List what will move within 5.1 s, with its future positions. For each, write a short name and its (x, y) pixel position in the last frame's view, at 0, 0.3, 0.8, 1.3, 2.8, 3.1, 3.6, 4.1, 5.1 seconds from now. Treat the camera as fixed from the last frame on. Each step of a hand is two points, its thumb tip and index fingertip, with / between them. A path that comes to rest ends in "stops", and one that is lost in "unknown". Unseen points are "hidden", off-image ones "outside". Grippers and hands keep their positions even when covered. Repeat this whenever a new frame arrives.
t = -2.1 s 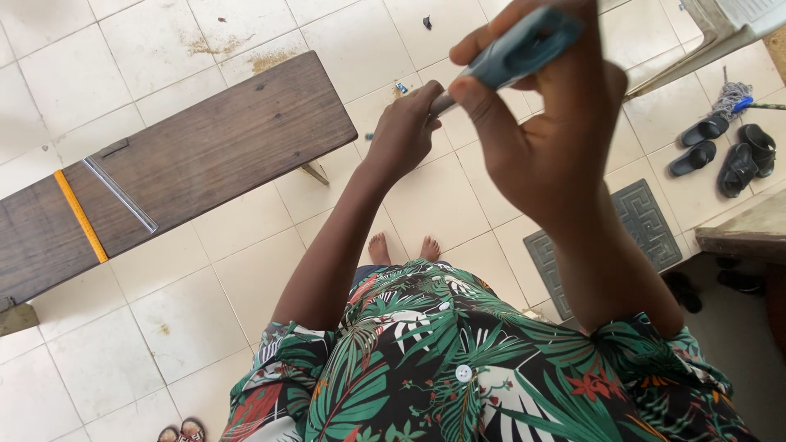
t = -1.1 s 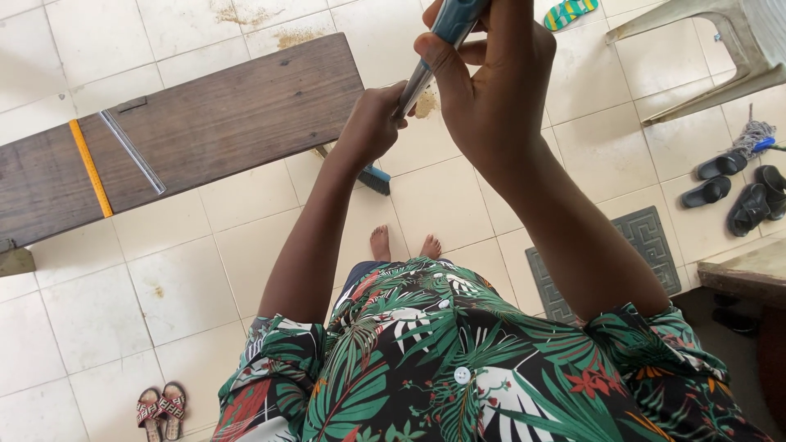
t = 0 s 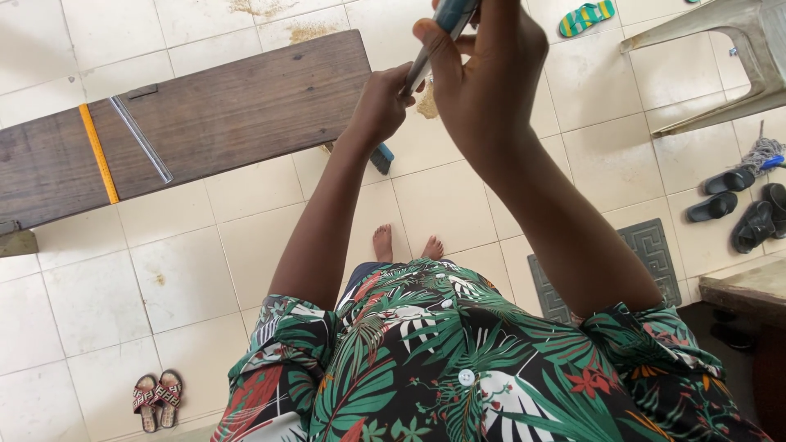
broom with metal pole and teal grip: (418, 74) (434, 67) (493, 81) (482, 97) (556, 132) (585, 144) (527, 150) (462, 150) (347, 206)
left hand: (415, 91)/(421, 88) (432, 83)/(439, 75) (475, 105)/(476, 102) (463, 116)/(466, 116) (527, 132)/(529, 124) (535, 150)/(545, 133) (487, 166)/(492, 161) (456, 142)/(466, 129) (358, 205)/(356, 199)
right hand: (420, 16)/outside (440, 6)/outside (584, 5)/outside (524, 46)/(559, 22) (597, 141)/(639, 134) (696, 135)/(778, 111) (608, 114)/(641, 103) (470, 146)/(514, 124) (371, 185)/(404, 183)

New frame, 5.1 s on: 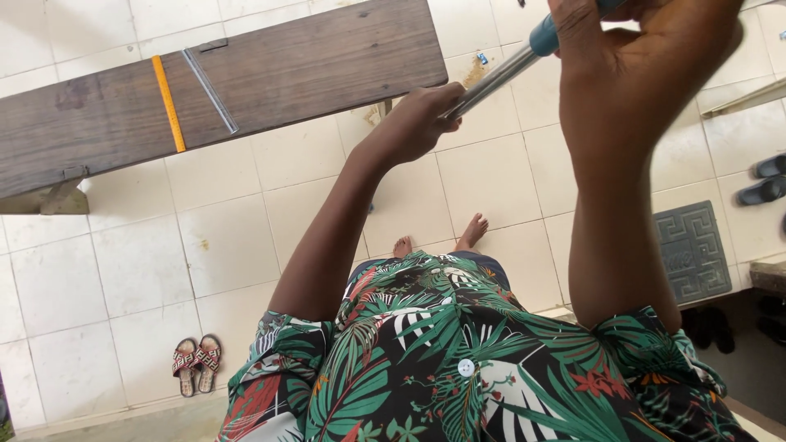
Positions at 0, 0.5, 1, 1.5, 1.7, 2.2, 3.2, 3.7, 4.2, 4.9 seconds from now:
broom with metal pole and teal grip: (479, 91) (472, 87) (549, 80) (554, 75) (560, 72) (608, 90) (603, 79) (711, 97) (694, 88) outside
left hand: (459, 121)/(459, 114) (450, 112)/(452, 110) (508, 107)/(511, 104) (523, 103)/(521, 99) (536, 96)/(533, 86) (561, 126)/(563, 116) (560, 94)/(566, 86) (641, 138)/(641, 124) (631, 112)/(633, 98) (701, 132)/(711, 103)
right hand: (572, 1)/outside (509, 16)/outside (646, 4)/outside (624, 14)/outside (620, 15)/outside (752, 25)/(748, 26) (674, 73)/(725, 48) outside outside outside

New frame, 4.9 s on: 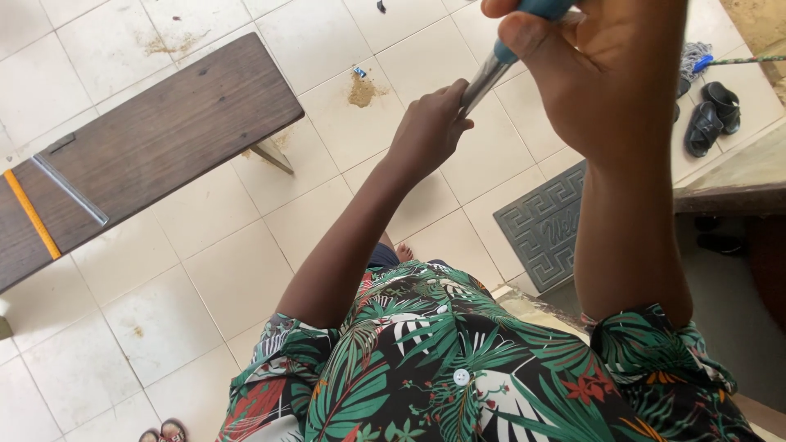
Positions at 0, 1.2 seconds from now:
broom with metal pole and teal grip: (479, 87) outside
left hand: (472, 124)/(466, 97) (479, 29)/(481, 6)
right hand: (517, 33)/(521, 17) outside

